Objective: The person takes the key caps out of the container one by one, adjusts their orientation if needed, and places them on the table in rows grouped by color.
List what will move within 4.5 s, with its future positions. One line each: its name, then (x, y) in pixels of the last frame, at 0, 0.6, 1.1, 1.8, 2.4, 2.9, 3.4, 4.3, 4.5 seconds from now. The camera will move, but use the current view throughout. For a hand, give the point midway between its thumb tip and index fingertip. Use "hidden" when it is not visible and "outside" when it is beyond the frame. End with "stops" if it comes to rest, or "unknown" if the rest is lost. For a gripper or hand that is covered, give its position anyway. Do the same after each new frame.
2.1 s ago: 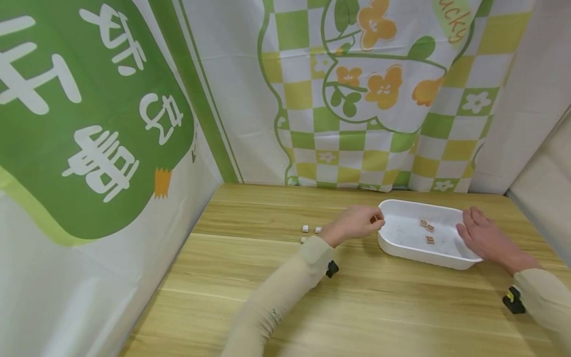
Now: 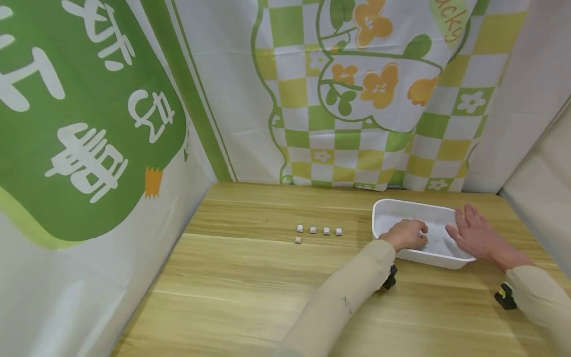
beige key cap: (425, 239) (424, 239) (425, 230) (427, 218) (399, 210) (376, 205) (359, 201) (335, 214) (330, 219)
left hand: (416, 235) (415, 241) (416, 240) (420, 219) (395, 212) (371, 207) (353, 201) (330, 216) (324, 219)

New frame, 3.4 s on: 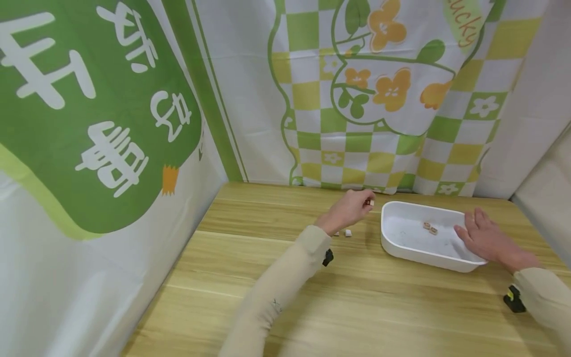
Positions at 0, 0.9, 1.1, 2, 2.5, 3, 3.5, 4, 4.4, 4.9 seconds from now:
beige key cap: (370, 202) (346, 214) (341, 219) (326, 231) (323, 236) (321, 239) stops
left hand: (364, 203) (341, 217) (335, 219) (319, 230) (315, 234) (316, 237) (315, 239) (320, 229) (325, 225) (341, 218)

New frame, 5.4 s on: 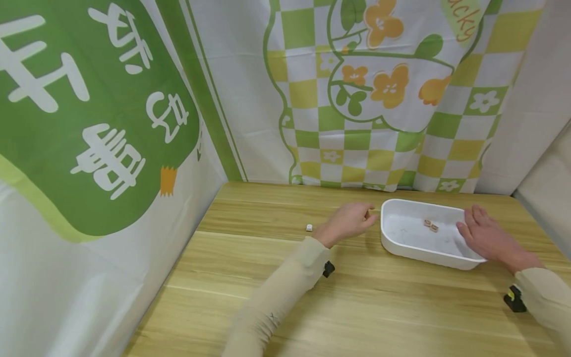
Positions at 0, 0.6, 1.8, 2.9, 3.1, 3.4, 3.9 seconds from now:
left hand: (366, 213) (393, 216) (418, 226) (425, 225) (426, 224) (425, 225) (425, 229)

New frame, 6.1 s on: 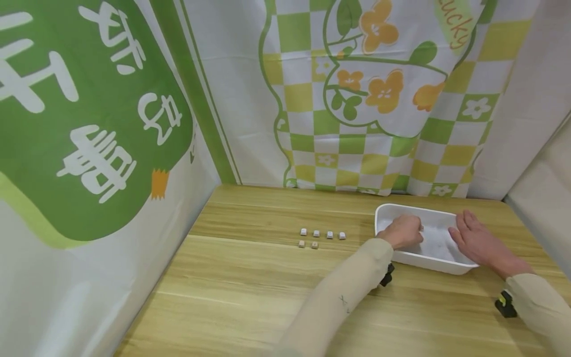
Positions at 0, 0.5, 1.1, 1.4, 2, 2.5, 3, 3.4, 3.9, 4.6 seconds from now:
beige key cap: hidden (422, 219) (414, 218) (403, 217) (378, 217) (361, 218) (351, 223) (340, 232) (332, 240) (329, 243)
left hand: (406, 235) (413, 218) (405, 218) (395, 218) (370, 219) (354, 221) (343, 224) (333, 233) (325, 238) (321, 242)

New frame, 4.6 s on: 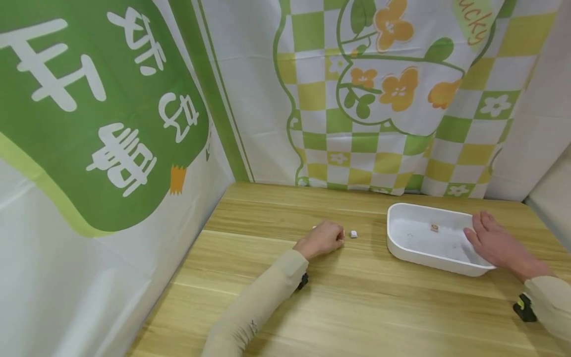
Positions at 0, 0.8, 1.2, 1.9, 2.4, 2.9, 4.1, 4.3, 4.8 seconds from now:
left hand: (333, 240) (337, 226) (345, 220) (370, 221) (393, 221) (415, 225) (426, 225) stops

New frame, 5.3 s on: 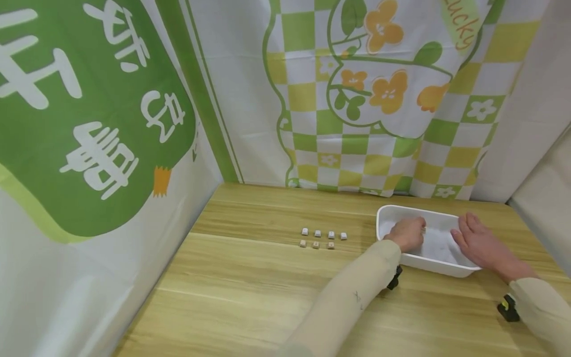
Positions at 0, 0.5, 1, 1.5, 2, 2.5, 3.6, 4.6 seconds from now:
beige key cap: hidden hidden hidden hidden hidden hidden (404, 223) (372, 225)
left hand: (410, 231) (412, 229) (408, 235) (406, 235) (410, 230) (408, 222) (394, 224) (363, 225)

